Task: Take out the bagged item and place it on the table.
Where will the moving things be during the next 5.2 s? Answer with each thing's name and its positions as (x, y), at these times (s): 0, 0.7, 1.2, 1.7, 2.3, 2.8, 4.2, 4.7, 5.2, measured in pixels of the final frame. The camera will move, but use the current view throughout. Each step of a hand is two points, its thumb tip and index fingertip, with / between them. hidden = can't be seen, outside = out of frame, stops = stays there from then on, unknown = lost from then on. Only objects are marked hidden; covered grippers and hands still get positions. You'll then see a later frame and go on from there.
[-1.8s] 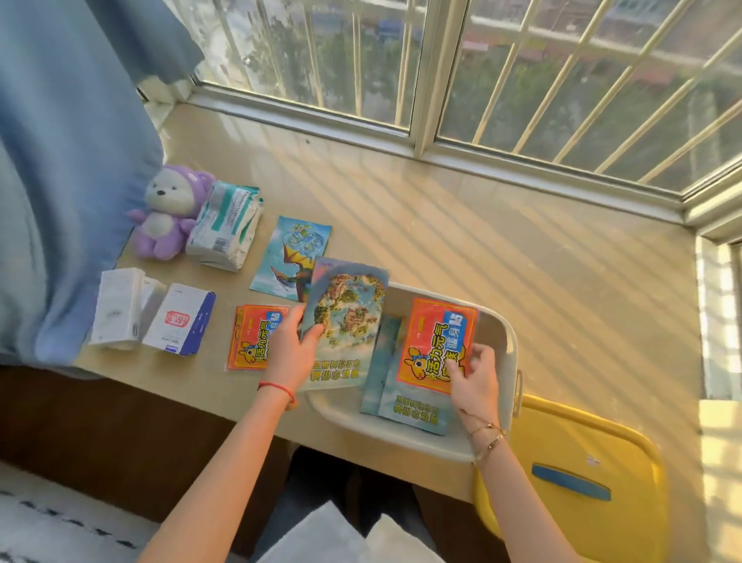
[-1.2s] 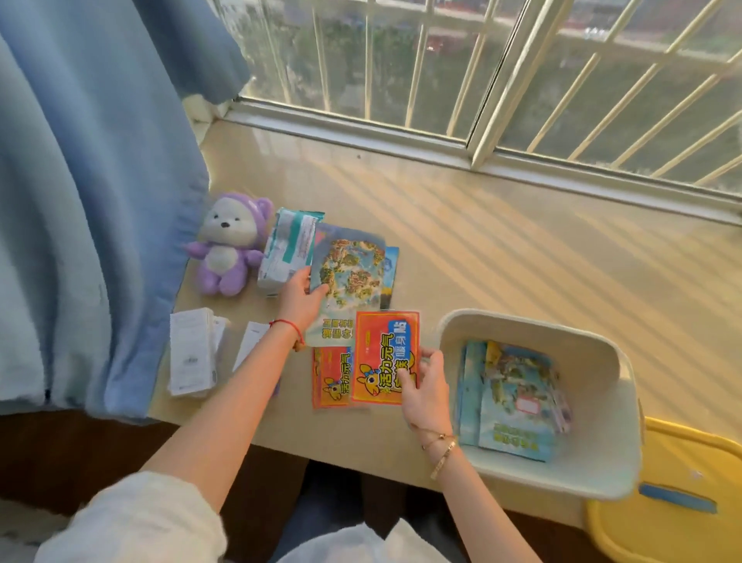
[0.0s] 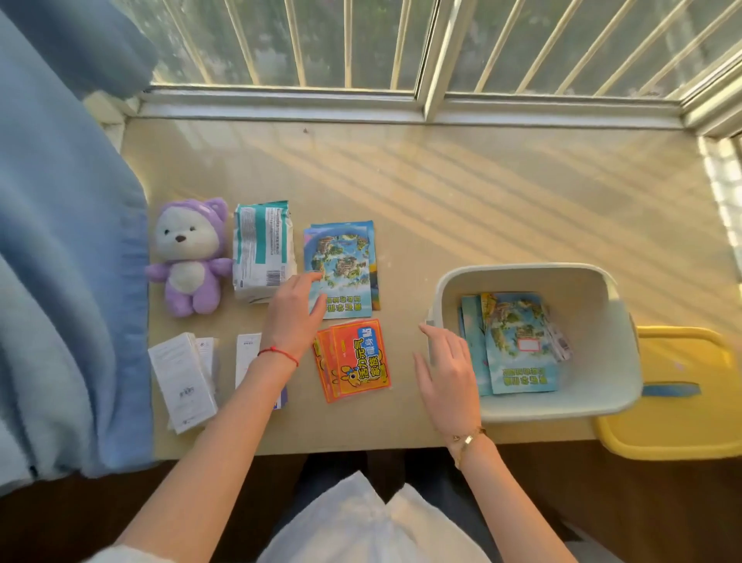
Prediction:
blue packet with red-bordered sticker: (519, 342) (519, 342) (522, 341) (497, 340) (490, 341) (495, 338) (337, 268) (353, 265) (353, 265)
orange heat patch packet with white printed back: hidden hidden hidden (520, 330) (509, 326) (541, 325) (358, 360) stops
left hand: (322, 293)/(320, 275) (504, 332)/(492, 315) (507, 340)/(484, 329) (475, 339)/(465, 330) (475, 341)/(464, 329) (477, 340)/(457, 321) (315, 273)/(306, 258) (331, 319)/(328, 303) (493, 332)/(480, 317)
right hand: (416, 353)/(421, 326) (593, 341)/(593, 319) (554, 332)/(555, 315) (531, 341)/(550, 315) (526, 336)/(536, 323) (567, 330)/(571, 319) (368, 364)/(378, 349) (412, 360)/(419, 334) (577, 346)/(581, 324)

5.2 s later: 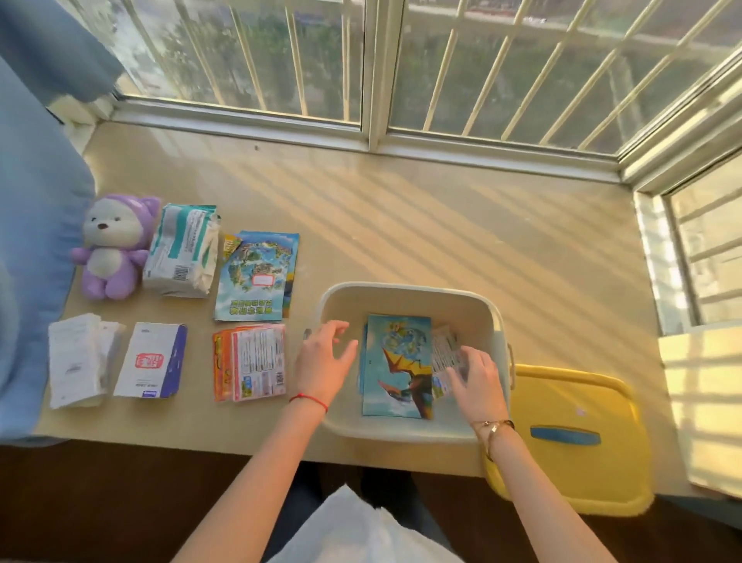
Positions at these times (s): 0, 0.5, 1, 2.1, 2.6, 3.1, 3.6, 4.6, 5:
blue dragon packet: (398, 366) (400, 364) (388, 363) (225, 327) (236, 273) (264, 274) (254, 274) stops
orange heat patch packet with white printed back: (445, 358) (441, 353) (433, 367) (328, 327) (247, 364) (250, 360) stops
blue dragon packet: hidden hidden hidden (424, 367) (424, 367) (424, 367) (424, 367) (395, 366) (395, 368)
left hand: (355, 343)/(348, 327) (382, 365)/(361, 355) (366, 363)/(355, 354) (186, 332)/(174, 321) (202, 275)/(200, 265) (223, 278)/(222, 257) (200, 317)/(202, 301) (364, 367)/(361, 354) (355, 378)/(353, 363)
right hand: (448, 370)/(460, 350) (446, 358)/(454, 338) (449, 374)/(452, 348) (353, 308)/(349, 297) (265, 347)/(265, 340) (257, 352)/(268, 339) (270, 357)/(281, 330) (415, 356)/(419, 334) (419, 358)/(421, 338)

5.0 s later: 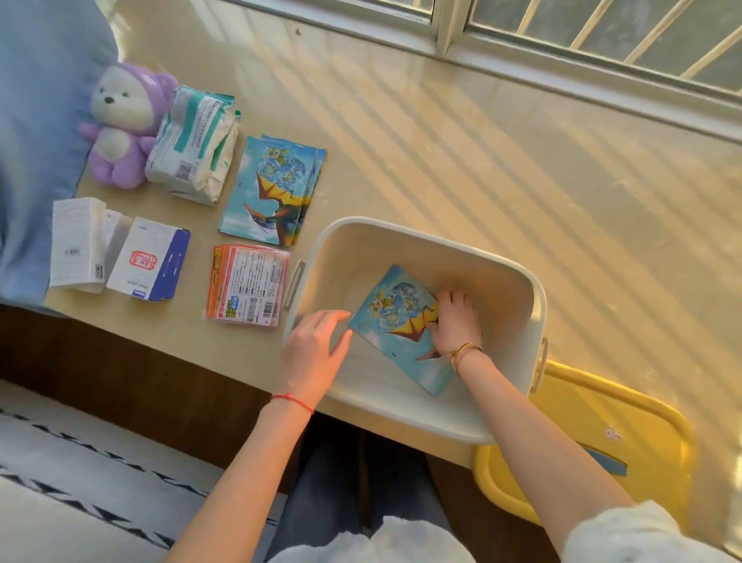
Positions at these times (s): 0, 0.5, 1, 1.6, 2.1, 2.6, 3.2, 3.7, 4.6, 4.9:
orange heat patch packet with white printed back: (254, 286) (254, 286) (254, 286) (254, 286) (254, 286) (254, 286) (254, 286) (252, 283) (222, 278) (164, 243)
blue dragon packet: (406, 329) (426, 330) (378, 303) (313, 324) (241, 205) (275, 193) (284, 196) (283, 195) (275, 183) (295, 203)
left hand: (345, 333)/(347, 315) (320, 328)/(323, 306) (281, 349)/(283, 326) (138, 353)/(138, 327) (11, 252)/(19, 234) (93, 228)/(100, 211) (220, 281)/(193, 255) (237, 287)/(207, 269) (207, 282)/(204, 262) (148, 255)/(144, 223)
right hand: (432, 326)/(441, 304) (464, 337)/(462, 325) (406, 312)/(403, 302) (321, 323)/(330, 318) (226, 202)/(255, 186) (263, 192)/(291, 188) (270, 209)/(311, 206) (274, 214)/(311, 207) (264, 203)/(287, 187) (279, 231)/(324, 216)

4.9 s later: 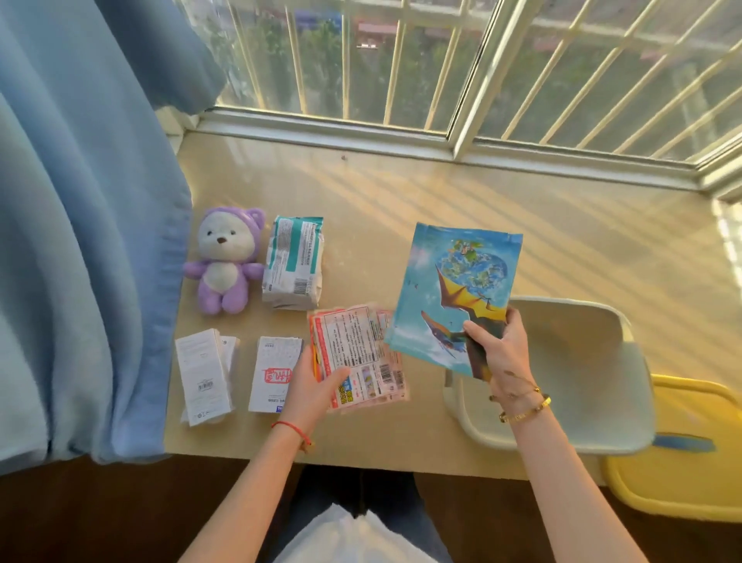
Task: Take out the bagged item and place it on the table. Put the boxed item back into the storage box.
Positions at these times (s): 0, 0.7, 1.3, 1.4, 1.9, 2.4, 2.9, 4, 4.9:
orange heat patch packet with white printed back: (356, 355) (523, 370) (494, 378) (492, 376) (494, 389) stops
blue dragon packet: (456, 298) (592, 382) (542, 372) stops
white and blue box with red logo: (275, 374) (275, 374) (275, 374) (275, 374) (275, 374) (275, 374) (275, 374) (311, 362) (391, 372)
white and blue box with small print: hidden hidden hidden hidden hidden hidden hidden (265, 367) (308, 365)
left hand: (347, 369)/(335, 342) (510, 379)/(495, 351) (472, 381)/(465, 370) (470, 381)/(462, 369) (501, 380)/(489, 349) (471, 443)/(454, 414) (214, 472)/(204, 450) (265, 372)/(250, 347) (304, 380)/(284, 339)
right hand: (464, 322)/(486, 304) (605, 403)/(621, 380) (563, 392)/(574, 380) (557, 390)/(572, 379) (597, 378)/(603, 355) (603, 406)/(600, 374) (395, 417)/(401, 387) (303, 370)/(328, 350) (388, 382)/(419, 360)

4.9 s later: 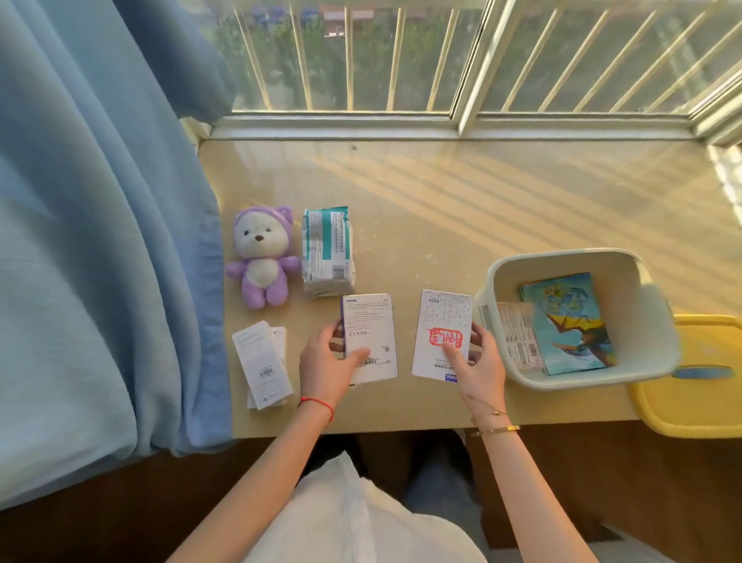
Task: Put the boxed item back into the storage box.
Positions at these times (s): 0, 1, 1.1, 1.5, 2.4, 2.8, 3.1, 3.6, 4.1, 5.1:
white and blue box with red logo: (443, 334) (552, 307) (546, 310) (552, 307) (554, 305) (554, 305) (554, 305) (554, 305) (554, 305) hidden
white and blue box with small print: (370, 337) (517, 311) (512, 315) (521, 309) (520, 308) (520, 308) (520, 308) (520, 308) (520, 308) hidden
long white box: (262, 363) (262, 363) (262, 363) (262, 363) (262, 363) (262, 363) (267, 360) (340, 352) (492, 339) (557, 313)
long white box: (278, 346) (278, 346) (278, 346) (278, 346) (278, 346) (278, 346) (278, 346) (287, 365) (416, 324) (527, 317)
left hand: (368, 350)/(343, 317) (524, 317)/(507, 305) (521, 319)/(501, 307) (526, 309)/(508, 294) (240, 353)/(229, 338) (233, 371)/(221, 358) (252, 379)/(235, 371) (285, 387)/(263, 370) (421, 355)/(394, 325) (537, 336)/(516, 328)
right hand: (444, 342)/(467, 320) (563, 306)/(573, 291) (558, 309)/(567, 293) (564, 302)/(575, 288) (328, 332)/(335, 315) (258, 365)/(282, 338) (268, 366)/(279, 342) (336, 360)/(351, 340) (496, 351)/(507, 327) (566, 315)/(572, 305)

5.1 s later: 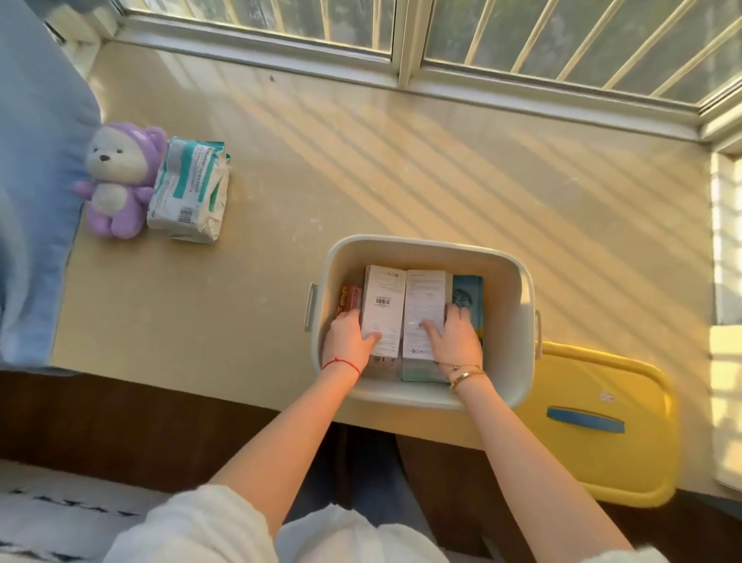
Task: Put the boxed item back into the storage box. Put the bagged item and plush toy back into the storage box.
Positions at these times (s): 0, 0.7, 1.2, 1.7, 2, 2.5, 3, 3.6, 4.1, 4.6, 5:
teal and white wipes pack with barcode: (189, 187) (189, 187) (189, 187) (189, 187) (191, 180) (234, 199) (228, 214) (424, 303) (435, 317) stops
teal wipes pack with white flip lid: hidden hidden hidden hidden hidden (210, 198) (185, 207) (349, 286) (373, 308) stops
left hand: (380, 333)/(365, 319) (174, 313)/(173, 292) (36, 234)/(38, 214) (124, 210)/(127, 195) (149, 215)/(149, 202) (196, 218)/(177, 210) (162, 227)/(147, 212) (335, 320)/(314, 292) (366, 336)/(348, 310) (344, 322)/(339, 290) (186, 321)/(180, 299)
right hand: (426, 318)/(445, 308) (333, 314)/(344, 287) (157, 232)/(191, 214) (158, 182)/(210, 177) (179, 188)/(214, 185) (228, 211)/(256, 207) (231, 233)/(262, 223) (422, 319)/(456, 303) (429, 329)/(455, 311) (432, 329)/(461, 299) (340, 303)/(352, 277)

